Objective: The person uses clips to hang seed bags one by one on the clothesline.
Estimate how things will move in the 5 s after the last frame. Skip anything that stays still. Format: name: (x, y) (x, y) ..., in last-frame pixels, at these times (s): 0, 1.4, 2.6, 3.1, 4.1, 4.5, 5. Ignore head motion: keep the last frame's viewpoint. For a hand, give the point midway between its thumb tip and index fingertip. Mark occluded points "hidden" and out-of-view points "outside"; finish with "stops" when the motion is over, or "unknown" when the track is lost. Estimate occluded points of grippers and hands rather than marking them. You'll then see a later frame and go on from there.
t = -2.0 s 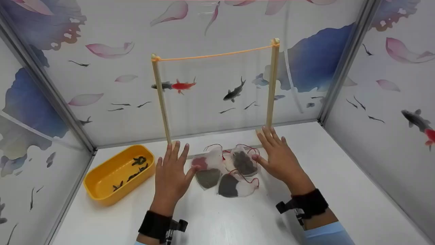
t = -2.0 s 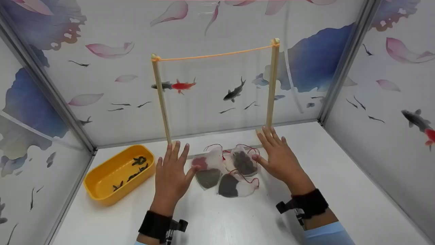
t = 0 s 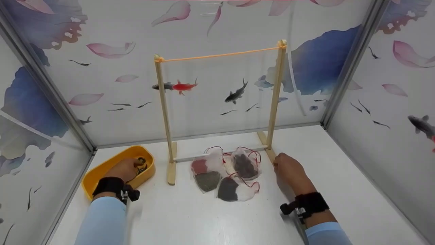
mesh bag of red seeds: (206, 163) hidden hidden (215, 161) (208, 157) (193, 126) (192, 93)
dark green plastic clip: (139, 163) (216, 156) (223, 157) (234, 152) (238, 145) (224, 100) (197, 59)
left hand: (142, 171) (217, 151) (222, 161) (218, 153) (211, 145) (190, 109) (181, 75)
right hand: (278, 168) (232, 154) (230, 159) (243, 152) (246, 144) (232, 99) (202, 54)

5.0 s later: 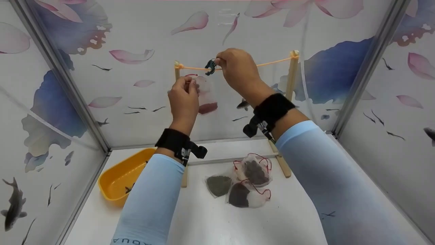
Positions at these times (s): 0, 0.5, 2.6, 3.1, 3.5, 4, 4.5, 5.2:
mesh bag of red seeds: (206, 99) (203, 102) (209, 108) stops
dark green plastic clip: (211, 66) (204, 80) (205, 84) stops
dark green plastic clip: hidden hidden hidden hidden (144, 157) (201, 157) (230, 166) (232, 159)
right hand: (220, 63) (211, 79) (287, 171) (287, 171) (287, 171) (263, 154) (236, 157) (238, 157)

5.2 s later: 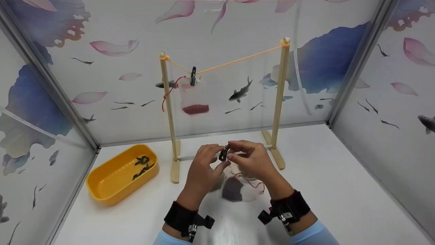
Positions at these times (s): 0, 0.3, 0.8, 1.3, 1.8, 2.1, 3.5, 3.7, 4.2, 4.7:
mesh bag of green seeds: (219, 184) (219, 184) (219, 184) (219, 184) (224, 172) (215, 178) (175, 96) (177, 95) (181, 100) (189, 106)
dark green plastic clip: (224, 154) (223, 153) (224, 153) (234, 149) (238, 147) (240, 145) (188, 62) (185, 66) (186, 76) (192, 80)
left hand: (231, 157) (229, 159) (229, 161) (226, 162) (230, 167) (217, 163) (176, 72) (179, 71) (182, 80) (186, 96)
right hand: (230, 151) (230, 151) (231, 155) (242, 148) (247, 146) (249, 144) (195, 56) (191, 60) (190, 71) (219, 78)

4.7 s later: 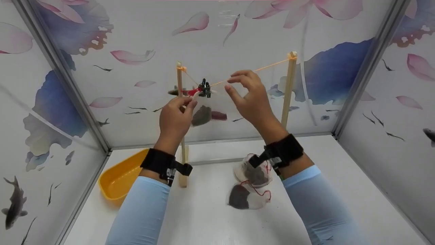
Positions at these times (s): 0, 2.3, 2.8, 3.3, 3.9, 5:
mesh bag of green seeds: (201, 112) (214, 109) stops
dark green plastic clip: hidden hidden (151, 159) (181, 148) (229, 154) (247, 146)
right hand: (230, 87) (284, 169) (285, 169) (284, 169) (249, 155) (257, 149)

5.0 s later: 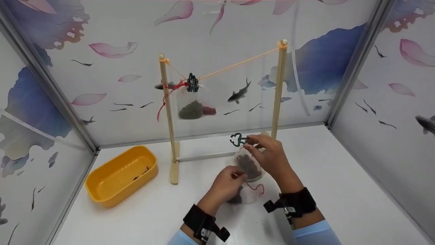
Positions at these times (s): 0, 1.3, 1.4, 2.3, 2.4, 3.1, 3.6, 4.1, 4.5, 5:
mesh bag of black seeds: (243, 194) (223, 162) (222, 155) (210, 103) (210, 103) (212, 107) (216, 109) stops
dark green plastic clip: (238, 140) (243, 138) (243, 135) (221, 71) (219, 74) (217, 79) stops
left hand: (250, 175) (224, 156) (220, 147) (208, 92) (207, 92) (211, 94) (216, 103) (202, 122) (185, 144) (167, 155)
right hand: (248, 143) (254, 139) (254, 136) (230, 67) (228, 70) (223, 79) (224, 81) (235, 94) (257, 121) (271, 148)

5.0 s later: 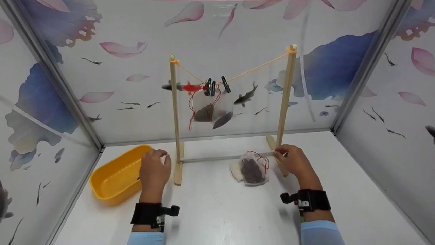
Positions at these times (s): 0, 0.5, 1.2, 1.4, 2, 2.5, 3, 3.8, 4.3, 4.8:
mesh bag of brown seeds: (252, 170) (252, 170) (252, 170) (252, 170) (252, 170) (252, 170) (252, 170) (255, 173) (255, 175) (253, 179)
dark green plastic clip: hidden hidden (148, 172) (148, 168) (177, 148) (228, 167) (232, 170) (246, 153) (248, 151) (249, 151)
left hand: (171, 155) (145, 176) (148, 173) (148, 171) (178, 147) (229, 162) (235, 164) (247, 163) (249, 165) (250, 165)
right hand: (276, 152) (281, 167) (281, 167) (281, 167) (272, 152) (239, 162) (240, 167) (255, 154) (256, 153) (258, 152)

